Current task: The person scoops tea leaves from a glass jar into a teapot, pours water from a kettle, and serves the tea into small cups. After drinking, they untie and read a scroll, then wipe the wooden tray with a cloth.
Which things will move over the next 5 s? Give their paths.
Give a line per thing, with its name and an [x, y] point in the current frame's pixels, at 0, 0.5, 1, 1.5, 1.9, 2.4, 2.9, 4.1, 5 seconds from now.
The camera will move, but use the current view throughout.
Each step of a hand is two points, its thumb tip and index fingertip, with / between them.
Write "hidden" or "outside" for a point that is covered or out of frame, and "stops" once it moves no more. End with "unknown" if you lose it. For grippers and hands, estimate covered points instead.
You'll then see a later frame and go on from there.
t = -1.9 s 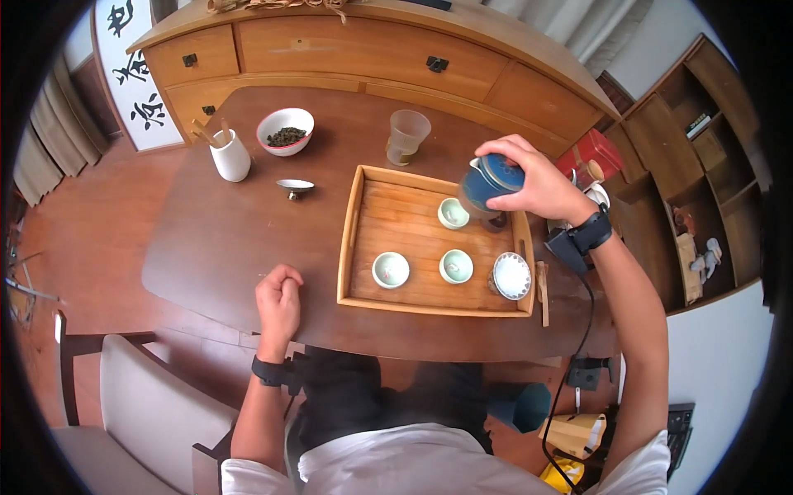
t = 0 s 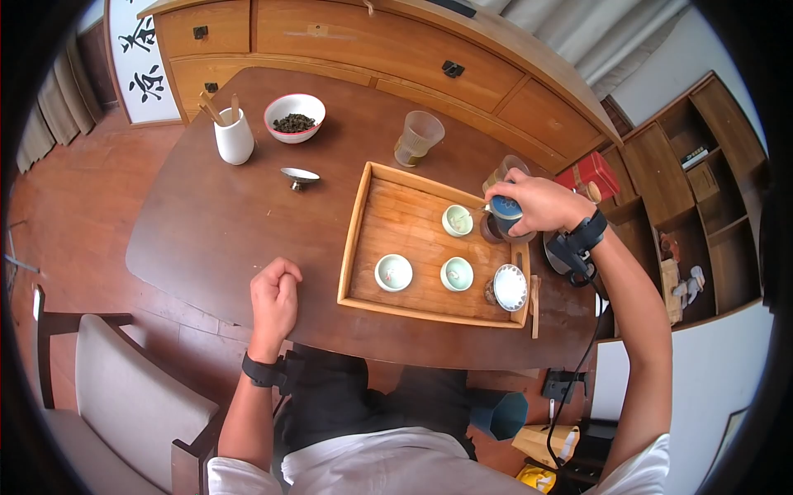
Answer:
blue ceramic teapot: [511, 220] [514, 221] [514, 218] [554, 271] [549, 283] [548, 282] [550, 281] [508, 255] [502, 257]
blue teapot lid with red knob: [504, 205] [506, 206] [524, 200] [560, 261] [547, 280] [546, 279] [548, 278] [508, 252] [498, 253]
right hand: [518, 233]/[493, 197] [521, 233]/[496, 198] [522, 233]/[506, 188] [562, 287]/[546, 249] [557, 306]/[536, 275] [562, 304]/[537, 275] [566, 298]/[542, 275] [524, 275]/[493, 251] [519, 266]/[487, 252]

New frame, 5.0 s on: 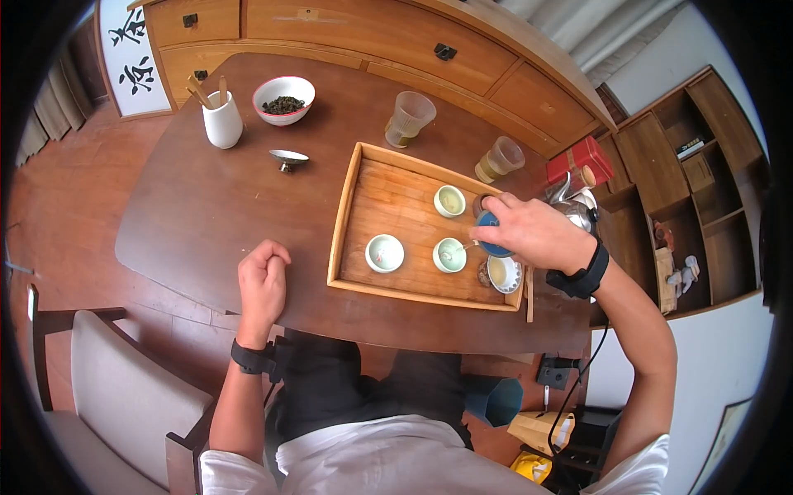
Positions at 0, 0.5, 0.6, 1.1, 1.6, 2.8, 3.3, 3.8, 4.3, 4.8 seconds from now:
blue ceramic teapot: [496, 236] [494, 237] [494, 237] [495, 234] [445, 235] [416, 237] [416, 237] [426, 227] [392, 173] [387, 168]
blue teapot lid with red knob: [492, 233] [491, 233] [490, 233] [496, 230] [445, 232] [408, 233] [409, 233] [422, 224] [401, 157] [397, 154]
right hand: [514, 246]/[481, 232] [514, 247]/[484, 231] [513, 247]/[483, 232] [514, 256]/[478, 231] [470, 257]/[422, 232] [437, 238]/[406, 231] [434, 236]/[408, 230] [447, 253]/[400, 227] [395, 190]/[382, 143] [397, 193]/[390, 123]

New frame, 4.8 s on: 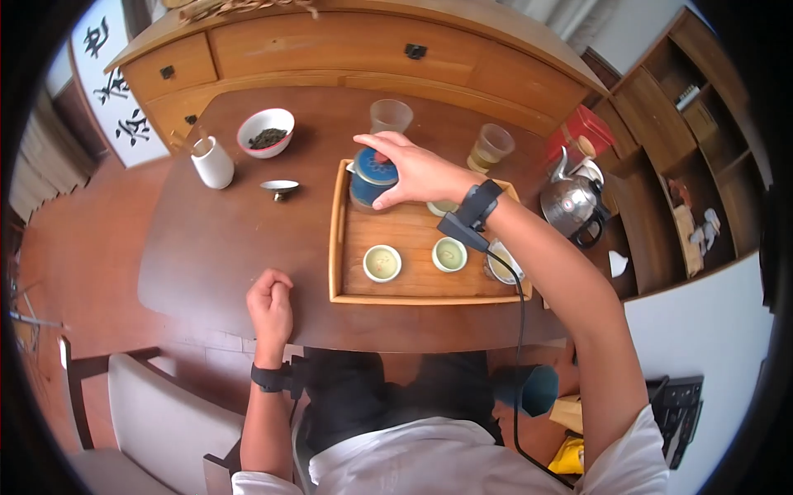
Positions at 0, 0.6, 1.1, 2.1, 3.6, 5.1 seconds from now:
small pale green teacup: [441, 207] [441, 207] [441, 207] [441, 207] [441, 207] [484, 170]
white bowl with blue patterned rim: [503, 262] [511, 261] [506, 259] [528, 131] [508, 258] [508, 262]
right hand: [380, 204]/[360, 138] [506, 283]/[518, 225] [497, 285]/[508, 235] [527, 151]/[530, 118] [506, 286]/[502, 236] [490, 189]/[479, 154]

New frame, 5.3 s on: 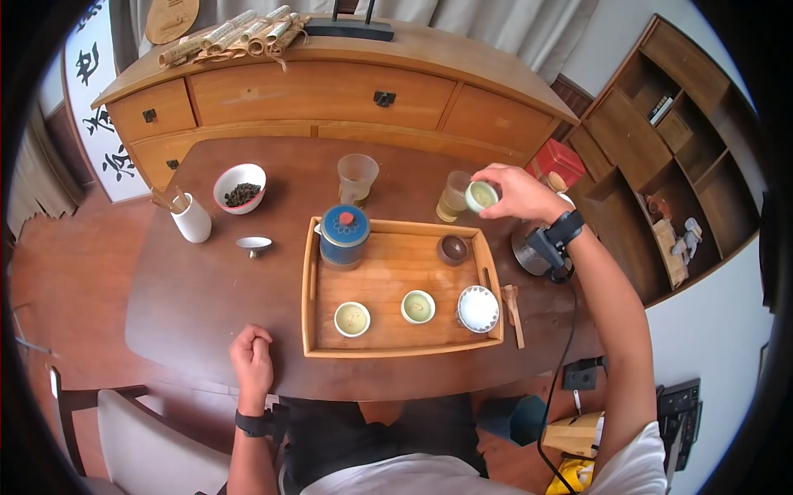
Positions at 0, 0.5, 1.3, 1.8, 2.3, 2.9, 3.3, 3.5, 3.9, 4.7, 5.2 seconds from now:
small pale green teacup: [482, 196] [482, 174] [460, 181] [406, 255] stops
small pale green teacup: [418, 307] [418, 307] [418, 307] [418, 307] [417, 308] [481, 205] [482, 181] [477, 179] [471, 181] [441, 262] [421, 314]
small pale green teacup: [352, 319] [352, 319] [352, 319] [352, 319] [352, 319] [352, 319] [352, 319] [352, 319] [352, 319] [352, 319] [398, 288]
right hand: [484, 215]/[476, 184] [488, 191]/[482, 167] [467, 196]/[452, 172] [412, 272]/[397, 240] [429, 323]/[405, 297] [483, 225]/[474, 193] [488, 197]/[479, 170] [486, 190]/[473, 169] [475, 198]/[464, 175] [370, 339]/[347, 299] [404, 311]/[388, 272]

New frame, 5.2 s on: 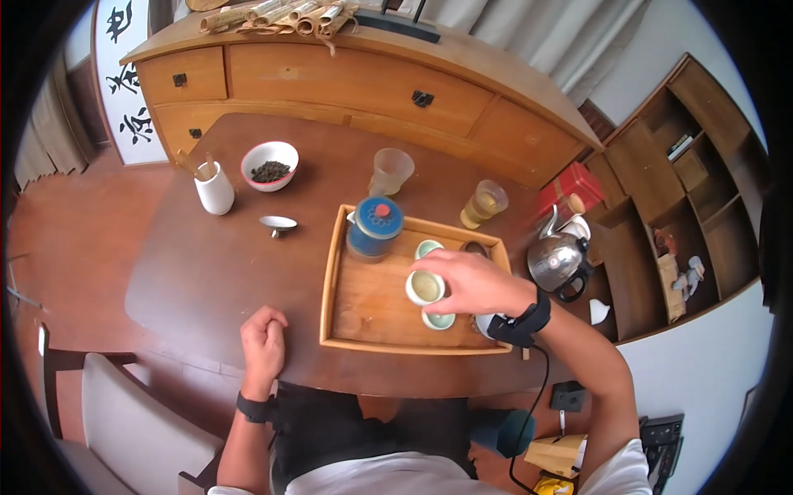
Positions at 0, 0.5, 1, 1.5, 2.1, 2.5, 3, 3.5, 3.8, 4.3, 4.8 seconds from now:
small pale green teacup: [425, 286] [515, 193] [503, 187] [461, 231] [369, 312] stops
clear plastic cup: [483, 204] [483, 204] [483, 204] [483, 204] [483, 204] [483, 204] [483, 204] [487, 204] [504, 203] [563, 228] [578, 239]
steel kettle lid with black knob: [572, 250] [572, 250] [572, 250] [572, 250] [572, 250] [572, 250] [595, 259] stops
left hand: [271, 323]/[282, 325] [272, 322]/[282, 325] [271, 322]/[282, 324] [271, 321]/[282, 323] [270, 322]/[280, 327] [402, 294]/[419, 295] [492, 215]/[471, 184] [499, 218]/[479, 185] [514, 220]/[498, 182] [566, 245]/[562, 204] [579, 254]/[579, 224]
right hand: [430, 309]/[418, 269] [515, 210]/[513, 185] [514, 193]/[506, 177] [465, 251]/[456, 218] [418, 327]/[409, 285] [607, 262]/[613, 255] [595, 273]/[584, 265] stops

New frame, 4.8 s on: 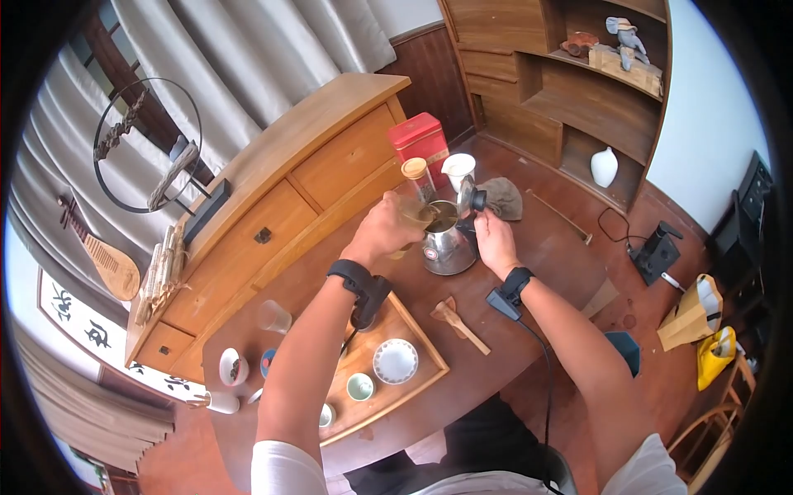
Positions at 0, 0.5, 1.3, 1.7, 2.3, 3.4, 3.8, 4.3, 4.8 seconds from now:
blue teapot lid with red knob: [266, 361] [266, 361] [266, 361] [266, 361] hidden [349, 393] stops
clear plastic cup: [409, 220] [412, 201] [414, 202] [332, 267] [329, 280] stops
steel kettle lid with black knob: [468, 197] [469, 197] [469, 197] [440, 202] [441, 212] stops
left hand: [419, 234]/[403, 203] [410, 224]/[406, 193] [409, 221]/[401, 185] [345, 273]/[324, 257] [309, 302]/[288, 276] [335, 399]/[333, 389] [340, 396]/[332, 381] [286, 376]/[256, 352] [277, 382]/[243, 360]

